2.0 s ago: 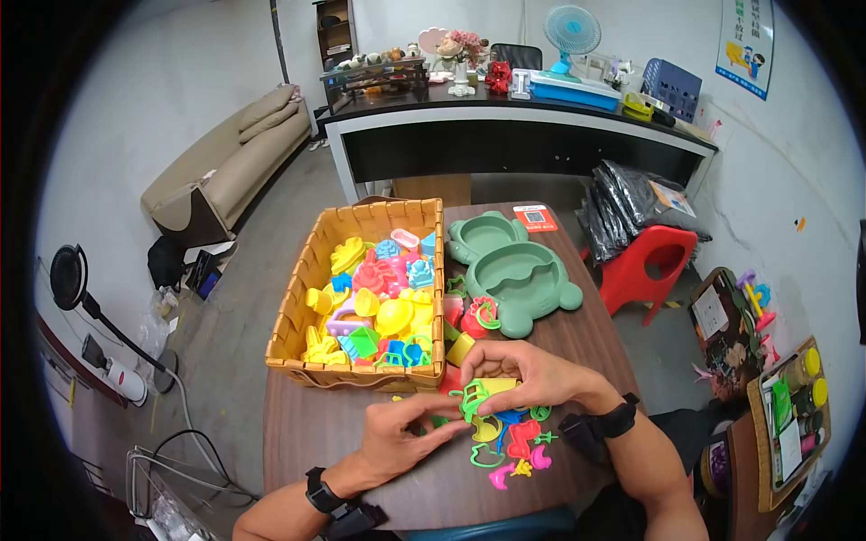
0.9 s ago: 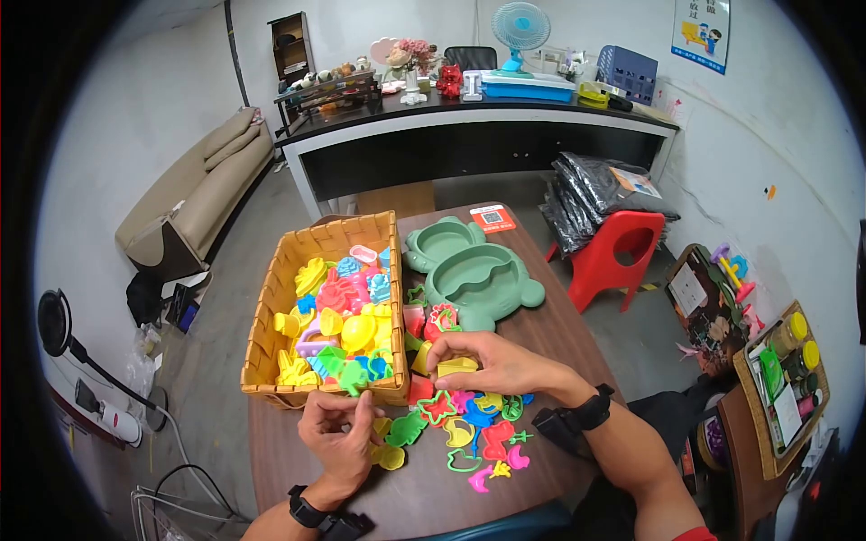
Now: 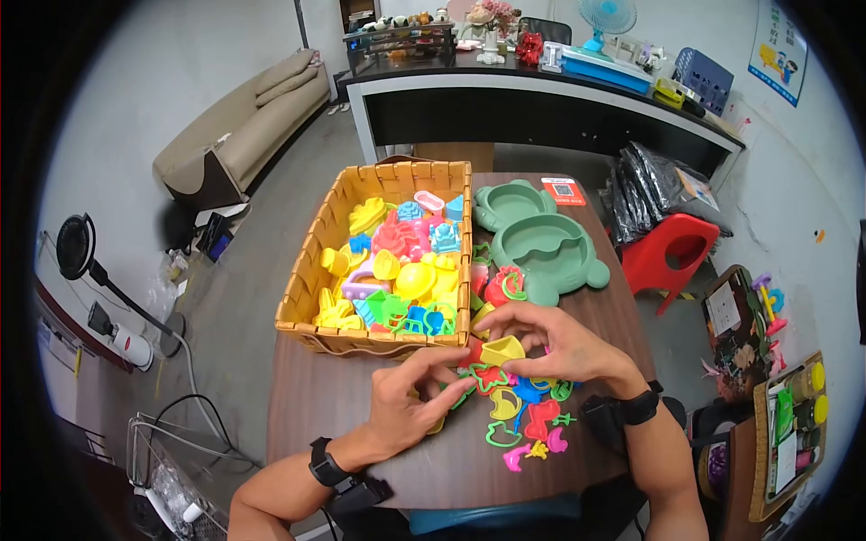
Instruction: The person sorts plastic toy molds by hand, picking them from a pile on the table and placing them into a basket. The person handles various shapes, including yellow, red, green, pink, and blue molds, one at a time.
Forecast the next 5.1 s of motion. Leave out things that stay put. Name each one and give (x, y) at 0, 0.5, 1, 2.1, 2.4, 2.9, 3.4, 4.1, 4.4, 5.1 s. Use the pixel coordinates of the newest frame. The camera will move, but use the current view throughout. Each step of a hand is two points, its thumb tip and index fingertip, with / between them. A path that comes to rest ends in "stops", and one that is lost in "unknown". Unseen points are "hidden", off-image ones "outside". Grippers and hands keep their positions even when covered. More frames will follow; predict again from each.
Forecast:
yellow wedge mold: (502, 352) (499, 379) (494, 375) (444, 318) (434, 312) stops
red figure mold: (502, 288) (502, 288) (502, 288) (509, 299) (506, 300) (512, 311) (524, 334) (514, 358) (513, 367) (503, 359)
green rounded outline cutter: (513, 285) (513, 285) (513, 285) (521, 290) (522, 294) (539, 299) (537, 305) (510, 338) (508, 348) (518, 339)
red round mold: hidden hidden hidden hidden hidden (517, 322) (526, 340) (525, 375) (524, 382) (526, 374)
left hand: (446, 380)/(438, 378) (451, 375)/(443, 366) (457, 374)/(450, 357) (436, 347)/(414, 345) (435, 343)/(416, 349) (439, 345)/(422, 353) (447, 347)/(429, 357) (487, 377)/(482, 346) (488, 381)/(485, 353) (479, 369)/(474, 352)
right hand: (494, 367)/(472, 329) (496, 380)/(477, 349) (493, 379)/(480, 355) (515, 333)/(504, 301) (513, 333)/(506, 310) (520, 331)/(522, 308) (514, 350)/(523, 316) (520, 388)/(516, 344) (522, 402)/(513, 359) (524, 387)/(506, 348)

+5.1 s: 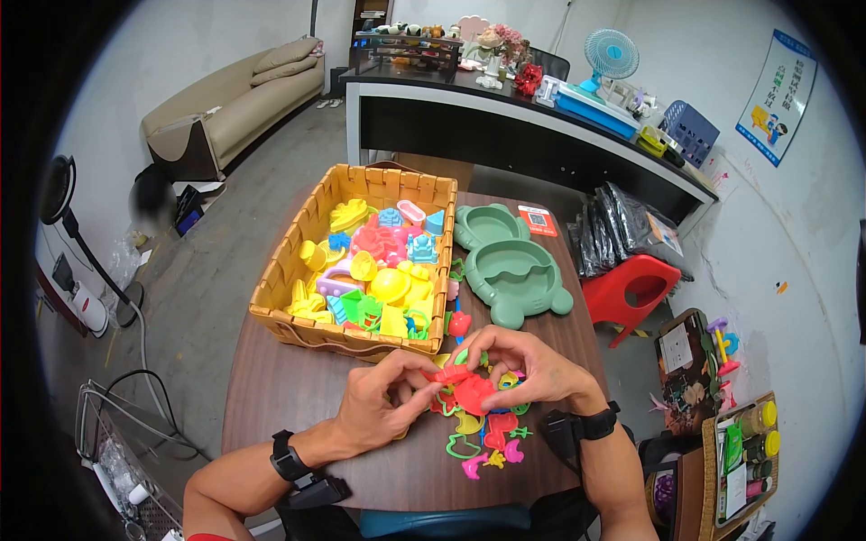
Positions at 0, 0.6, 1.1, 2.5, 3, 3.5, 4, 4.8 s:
red figure mold: (453, 376) (448, 372) (446, 371) (361, 321) stops
green rounded outline cutter: (471, 358) (478, 362) (476, 363) (463, 368) (465, 379) stops
left hand: (428, 384)/(425, 366) (423, 380)/(417, 360) (422, 379)/(414, 366) (399, 355)/(388, 359) (436, 394)/(440, 358) (439, 398)/(439, 366) (436, 393)/(432, 374) (434, 391)/(430, 370)

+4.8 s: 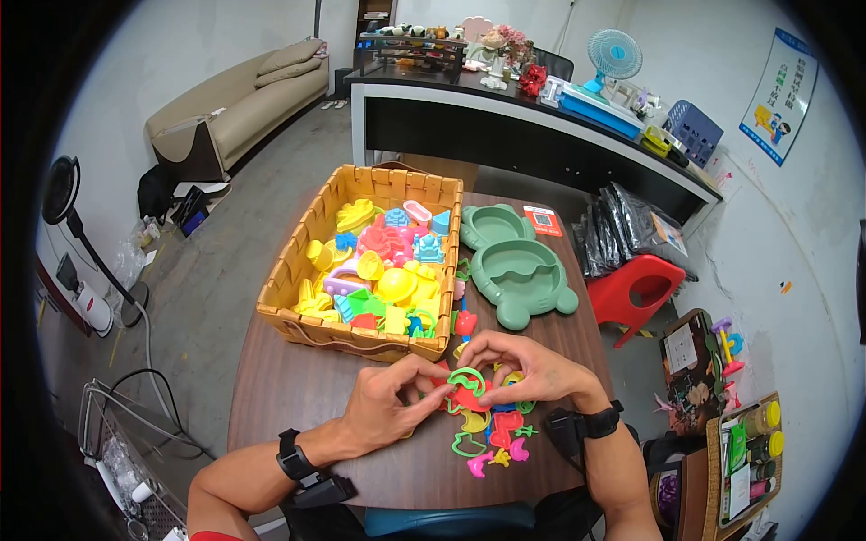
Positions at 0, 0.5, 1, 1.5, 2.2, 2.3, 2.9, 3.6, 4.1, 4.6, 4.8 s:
green rounded outline cutter: (467, 381) (465, 384) (424, 341) (401, 332) (427, 321) (427, 321) (427, 321) (427, 321) (427, 321) (427, 321) hidden
red round mold: (470, 396) (479, 397) (479, 396) (475, 398) (482, 398) (485, 398) (499, 399) (501, 388) (457, 398) (489, 372) (457, 342)
left hand: (440, 391)/(436, 370) (447, 400)/(450, 361) (408, 357)/(398, 325) (392, 347)/(376, 342) (421, 367)/(418, 346) (438, 383)/(437, 361) (466, 420)/(479, 381) (462, 411)/(467, 366) (451, 420)/(456, 375) (448, 382)/(442, 336) (429, 368)/(415, 322)
right hand: (470, 401)/(449, 361) (470, 398)/(449, 365) (474, 401)/(451, 375) (470, 407)/(447, 380) (473, 410)/(450, 381) (474, 410)/(454, 379) (488, 423)/(462, 372) (488, 409)/(457, 355) (469, 412)/(438, 359) (489, 397)/(465, 352) (482, 393)/(460, 360)

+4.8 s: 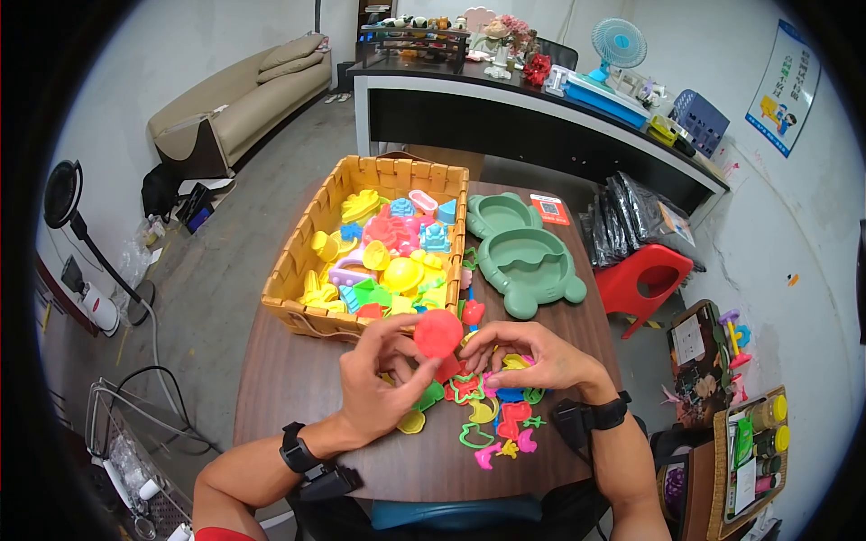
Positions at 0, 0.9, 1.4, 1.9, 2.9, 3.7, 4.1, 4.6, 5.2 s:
red round mold: (437, 334) (341, 293) (341, 293) (341, 293) hidden hidden hidden hidden hidden
left hand: (423, 360)/(409, 314) (392, 347)/(353, 272) (481, 382)/(467, 382) (518, 369)/(497, 376) (532, 359)/(512, 368) (462, 374)/(443, 380) (420, 368)/(394, 376) (422, 376)/(397, 385) (436, 396)/(412, 408)
right hand: (476, 385)/(454, 352) (464, 392)/(438, 365) (511, 340)/(498, 328) (441, 307)/(458, 300) (448, 258)/(446, 243) (477, 260)/(463, 248) (434, 278)/(427, 261) (477, 349)/(446, 327) (542, 328)/(540, 321)

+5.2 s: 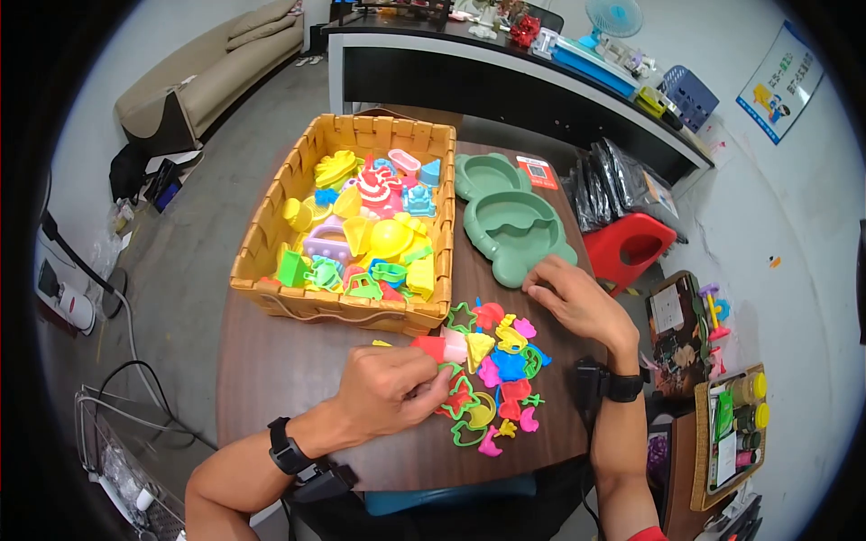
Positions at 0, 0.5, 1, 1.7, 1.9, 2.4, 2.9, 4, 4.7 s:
yellow ridged cone mold: (479, 349) (460, 354) (471, 368) (451, 345) (434, 325) (406, 294) (370, 241) (330, 254) (330, 254)
pale pink ridged cone mold: (455, 346) (455, 346) (455, 346) (455, 346) (455, 346) (455, 346) (455, 346) (435, 351) (434, 332)
left hand: (427, 361)/(403, 375) (401, 363)/(377, 371) (393, 385)/(371, 389) (402, 328)/(384, 331) (399, 320)/(383, 321) (387, 317)/(372, 313) (378, 328)/(365, 320) (377, 342)/(367, 324) (373, 342)/(366, 319)
right hand: (527, 290)/(525, 283) (468, 370)/(444, 339) (472, 379)/(458, 353) (449, 368)/(438, 333) (446, 322)/(443, 302) (446, 300)/(445, 305) (436, 310)/(437, 311) (432, 357)/(409, 331) (426, 325)/(414, 313)

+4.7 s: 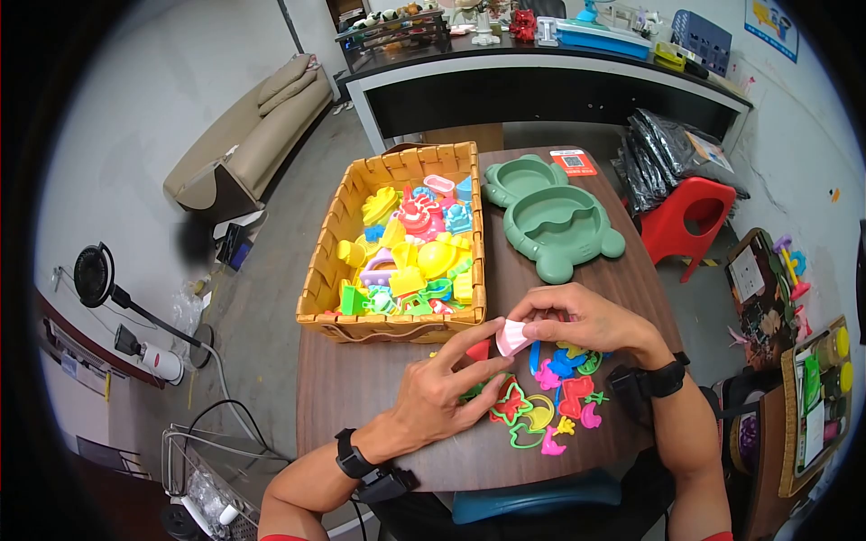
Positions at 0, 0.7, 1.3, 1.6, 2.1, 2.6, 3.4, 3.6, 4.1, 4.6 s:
pale pink ridged cone mold: (513, 338) (512, 329) (516, 331) (526, 330) (531, 342) (539, 340) (522, 318) (510, 304) (457, 270) (448, 299)
left hand: (465, 358)/(454, 337) (464, 358)/(454, 331) (461, 355)/(452, 323) (460, 354)/(450, 320) (459, 352)/(448, 315) (458, 352)/(447, 310) (455, 349)/(445, 300) (452, 351)/(441, 300) (451, 348)/(442, 293) (450, 349)/(439, 288)
right hand: (515, 333)/(502, 324) (518, 305)/(503, 313) (517, 327)/(505, 314) (517, 327)/(505, 318) (516, 323)/(502, 315) (520, 308)/(502, 317) (519, 315)/(502, 302) (531, 295)/(505, 283) (531, 292)/(504, 286) (529, 297)/(500, 289)

